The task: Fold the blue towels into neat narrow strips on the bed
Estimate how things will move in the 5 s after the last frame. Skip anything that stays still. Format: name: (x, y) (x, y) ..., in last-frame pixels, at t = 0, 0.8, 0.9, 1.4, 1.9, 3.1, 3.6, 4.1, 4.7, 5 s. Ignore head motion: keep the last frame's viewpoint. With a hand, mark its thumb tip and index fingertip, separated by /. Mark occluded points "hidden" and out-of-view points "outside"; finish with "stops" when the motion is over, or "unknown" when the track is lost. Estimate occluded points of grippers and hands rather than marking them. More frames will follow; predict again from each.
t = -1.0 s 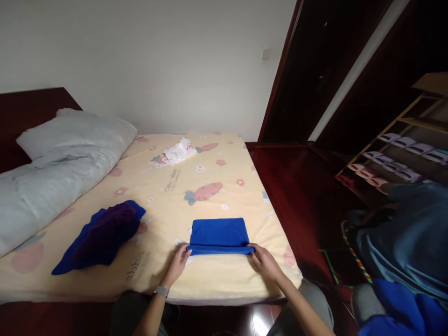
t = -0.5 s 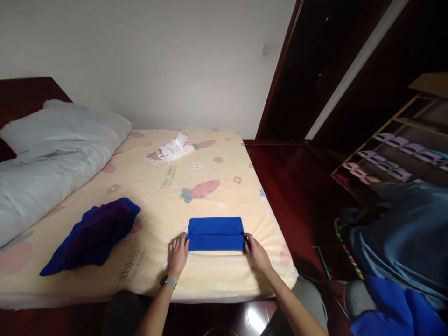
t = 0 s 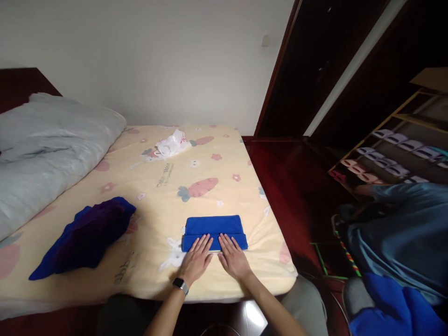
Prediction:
blue towel: (214, 232) (214, 232) (214, 233) (216, 244) (216, 241) (216, 241) (215, 242) (216, 227) (218, 234) (217, 235)
left hand: (212, 255)/(215, 238) (184, 246)/(190, 237) (185, 244)/(188, 236) (186, 245)/(185, 239) (203, 256)/(210, 243) (204, 257)/(205, 240) (188, 250)/(193, 236) (190, 226)/(188, 227) (190, 235)/(191, 226) (199, 248)/(200, 232)
right hand: (221, 253)/(218, 237) (245, 247)/(238, 233) (245, 243)/(239, 233) (249, 246)/(245, 237) (240, 257)/(231, 243) (229, 256)/(228, 238) (244, 251)/(239, 235) (245, 230)/(246, 234) (247, 232)/(248, 229) (236, 242)/(233, 229)

